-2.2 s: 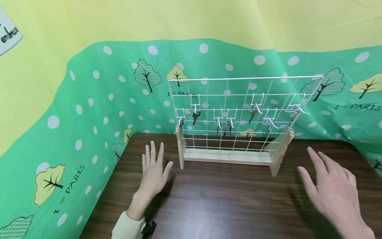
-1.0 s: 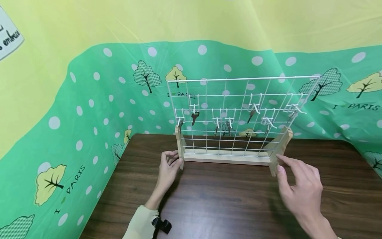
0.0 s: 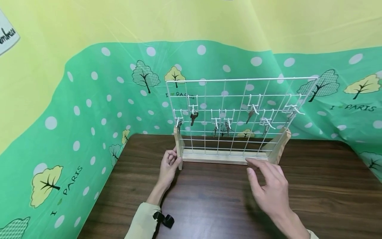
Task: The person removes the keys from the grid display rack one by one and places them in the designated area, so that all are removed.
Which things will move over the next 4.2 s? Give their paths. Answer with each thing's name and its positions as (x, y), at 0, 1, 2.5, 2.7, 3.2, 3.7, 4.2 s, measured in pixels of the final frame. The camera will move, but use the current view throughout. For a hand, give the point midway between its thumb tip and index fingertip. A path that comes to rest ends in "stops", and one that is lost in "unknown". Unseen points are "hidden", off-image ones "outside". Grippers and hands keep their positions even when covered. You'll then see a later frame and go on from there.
silver key with ring: (178, 125) (178, 125) (178, 125) (178, 125) (178, 130) (176, 134) (174, 137)
right hand: (254, 163) (212, 156) (184, 132) (183, 131) (182, 135) (180, 136) (178, 137)

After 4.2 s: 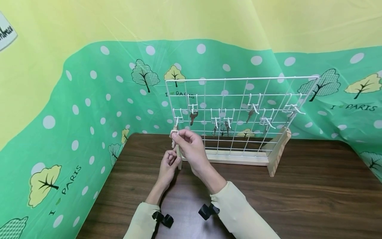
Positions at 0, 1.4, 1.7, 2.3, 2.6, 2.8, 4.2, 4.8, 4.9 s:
silver key with ring: (174, 136) (186, 167) (187, 171) (189, 180) (189, 180) (186, 183) stops
right hand: (178, 137) (190, 165) (192, 167) (192, 174) (193, 176) (192, 178) (194, 181) (190, 186) (190, 186)

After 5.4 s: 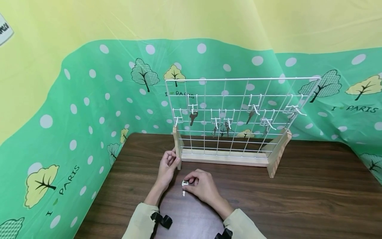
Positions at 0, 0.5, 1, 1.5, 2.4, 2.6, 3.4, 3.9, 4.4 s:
silver key with ring: (193, 118) (193, 118) (193, 118) (193, 118) (193, 118) (193, 118) (187, 124) (187, 126) (186, 133)
right hand: (189, 185) (190, 181) (190, 172) (193, 155) (198, 125) (196, 122) (191, 123) (191, 122) (191, 129)

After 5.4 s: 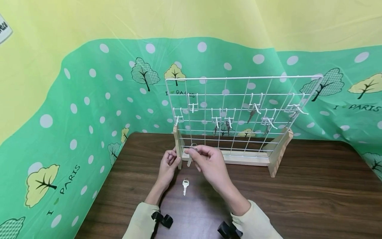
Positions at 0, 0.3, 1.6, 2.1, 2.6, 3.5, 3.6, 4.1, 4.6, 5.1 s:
silver key with ring: (190, 157) (192, 163) (199, 174) (201, 181) (198, 186) stops
right hand: (192, 153) (194, 157) (202, 169) (205, 175) (205, 179) (204, 184) stops

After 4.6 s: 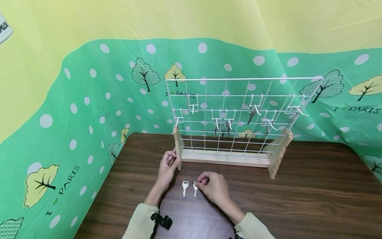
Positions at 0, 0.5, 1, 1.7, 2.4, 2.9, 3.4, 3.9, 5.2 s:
silver key with ring: (216, 130) (216, 130) (216, 130) (216, 130) (216, 130) (216, 130) (215, 132) (215, 134) (216, 144)
right hand: (203, 185) (203, 185) (203, 182) (210, 161) (219, 143) (218, 136) (220, 135) (219, 135) (221, 137)

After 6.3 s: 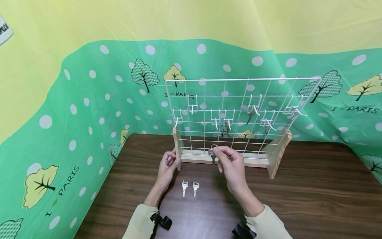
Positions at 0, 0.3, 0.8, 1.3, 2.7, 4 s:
silver key with ring: (213, 155) (210, 160) (210, 169) (209, 177) (208, 191) (208, 191)
right hand: (219, 151) (217, 156) (217, 163) (216, 172) (215, 185) (214, 188)

